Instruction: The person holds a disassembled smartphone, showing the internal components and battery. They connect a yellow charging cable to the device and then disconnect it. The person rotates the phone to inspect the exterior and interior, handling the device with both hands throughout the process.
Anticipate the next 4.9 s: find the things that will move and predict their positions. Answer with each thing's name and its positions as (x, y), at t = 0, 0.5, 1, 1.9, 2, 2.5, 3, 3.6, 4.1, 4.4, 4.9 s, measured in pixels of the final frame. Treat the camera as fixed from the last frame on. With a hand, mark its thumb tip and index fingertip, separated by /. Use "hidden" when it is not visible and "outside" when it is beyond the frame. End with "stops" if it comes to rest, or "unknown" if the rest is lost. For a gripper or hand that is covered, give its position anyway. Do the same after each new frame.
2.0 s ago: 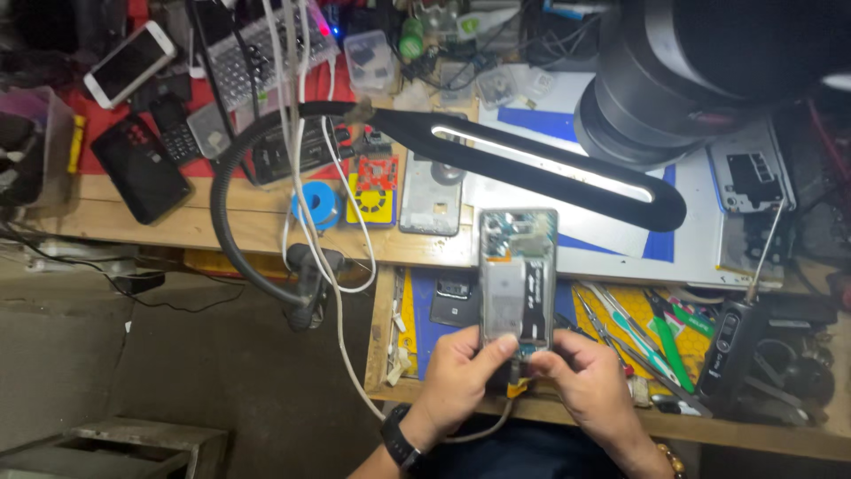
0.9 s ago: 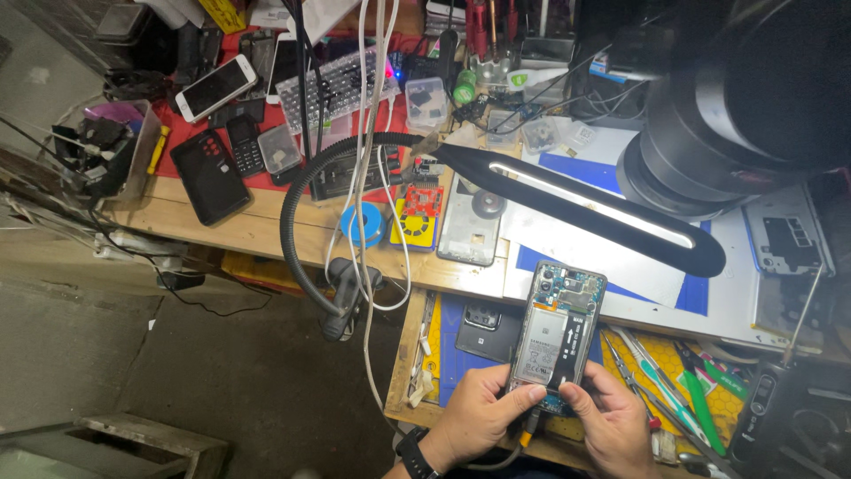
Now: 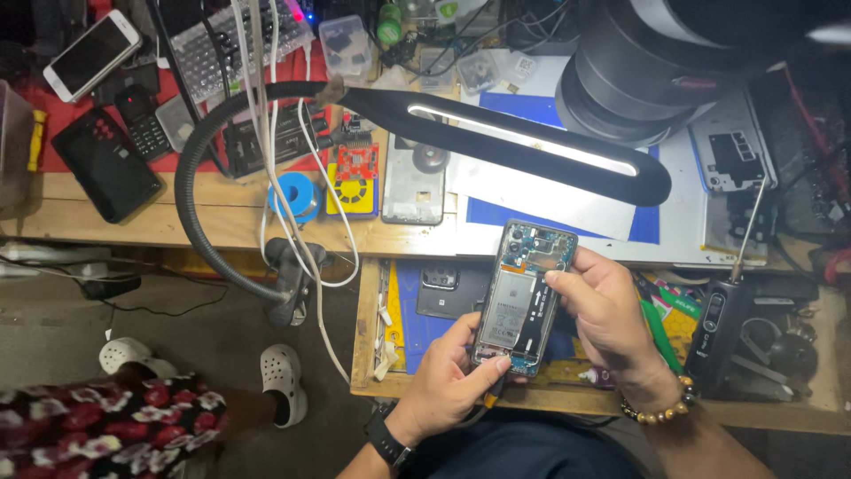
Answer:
left hand: (504, 359)/(508, 322) (506, 358)/(508, 318) (502, 358)/(506, 319) (500, 351)/(504, 313) (499, 351)/(503, 314) (498, 347)/(501, 310) stops
right hand: (552, 276)/(534, 255) (551, 268)/(533, 250) (547, 269)/(530, 251) (545, 261)/(527, 245) stops

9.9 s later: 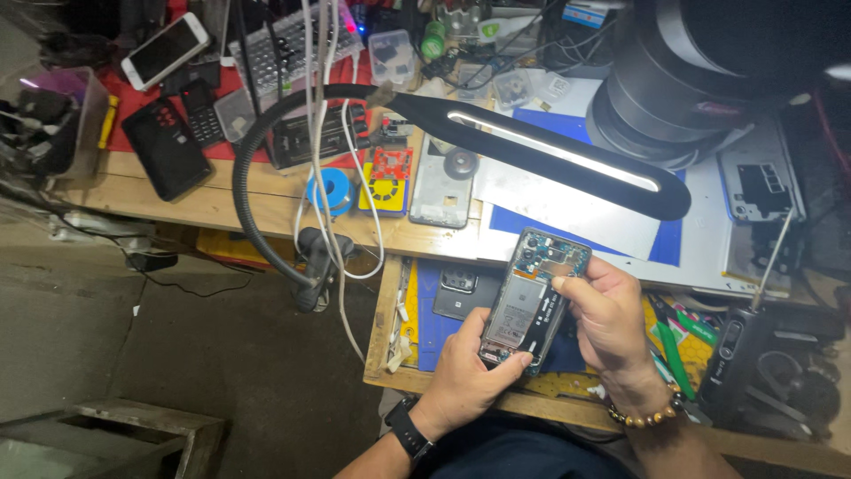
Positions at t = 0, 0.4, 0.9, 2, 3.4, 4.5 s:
left hand: (527, 355)/(513, 325) (527, 356)/(511, 325) (527, 356)/(511, 324) (553, 348)/(539, 278) (548, 348)/(535, 279) (535, 349)/(534, 286)
right hand: (559, 279)/(547, 260) (557, 281)/(548, 260) (560, 279)/(548, 259) (552, 280)/(540, 266) (547, 280)/(534, 263) (571, 279)/(541, 276)

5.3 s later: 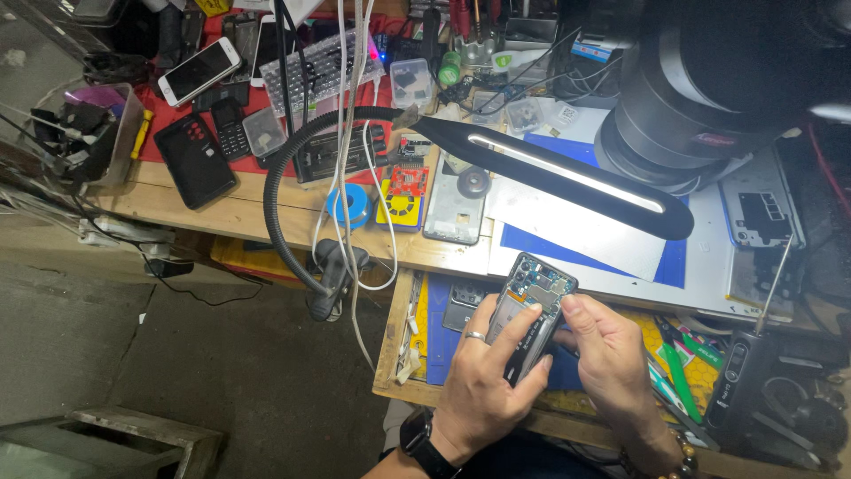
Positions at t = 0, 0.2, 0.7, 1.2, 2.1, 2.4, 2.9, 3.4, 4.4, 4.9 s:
disassembled smartphone: (527, 319) (515, 317) (466, 307) (463, 300) (478, 304) (480, 307) (483, 313) (476, 331) stops
charging cable with yellow end: hidden hidden (454, 411) (448, 406) (450, 405) (452, 408) (454, 415) (451, 433) stops
left hand: (546, 365)/(535, 307) (525, 355)/(519, 299) (443, 309)/(475, 278) (425, 307)/(486, 278) (445, 309)/(492, 274) (450, 309)/(494, 279) (453, 315)/(499, 283) (445, 331)/(491, 301) (433, 324)/(501, 320) (432, 330)/(497, 316)
right hand: (574, 302)/(544, 299) (593, 307)/(555, 301) (585, 379)/(570, 356) unknown

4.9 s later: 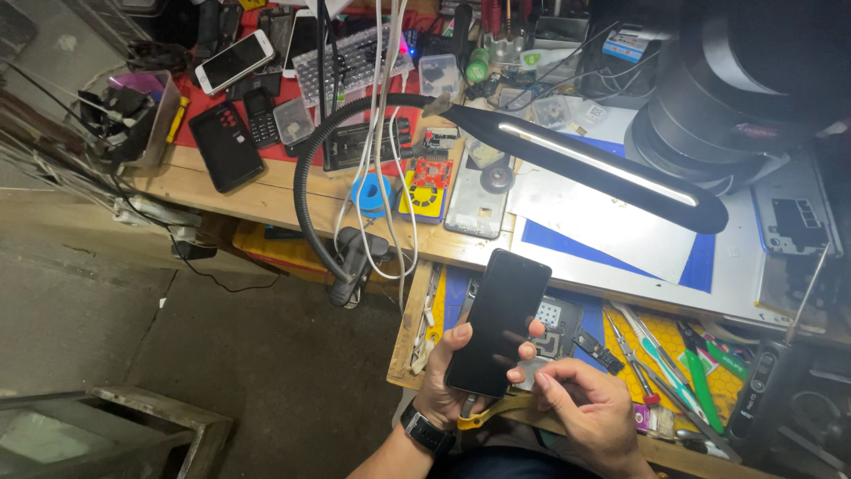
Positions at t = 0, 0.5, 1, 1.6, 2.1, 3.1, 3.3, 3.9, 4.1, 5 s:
left hand: (459, 320)/(523, 311) (463, 321)/(522, 307) (470, 325)/(524, 302) (473, 324)/(522, 297) (471, 327)/(529, 316) (474, 326)/(528, 306) stops

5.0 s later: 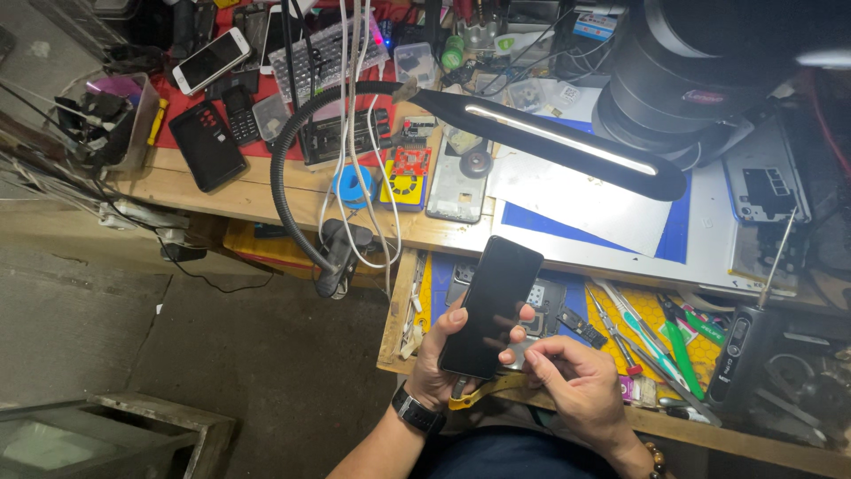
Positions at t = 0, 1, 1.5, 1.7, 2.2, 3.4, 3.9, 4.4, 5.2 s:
left hand: (459, 307)/(507, 280) (461, 306)/(508, 276) (459, 303)/(499, 272) (458, 304)/(495, 269) (459, 303)/(498, 270) (454, 301)/(513, 285) (454, 301)/(514, 286) (446, 297)/(512, 283) (464, 292)/(525, 275)

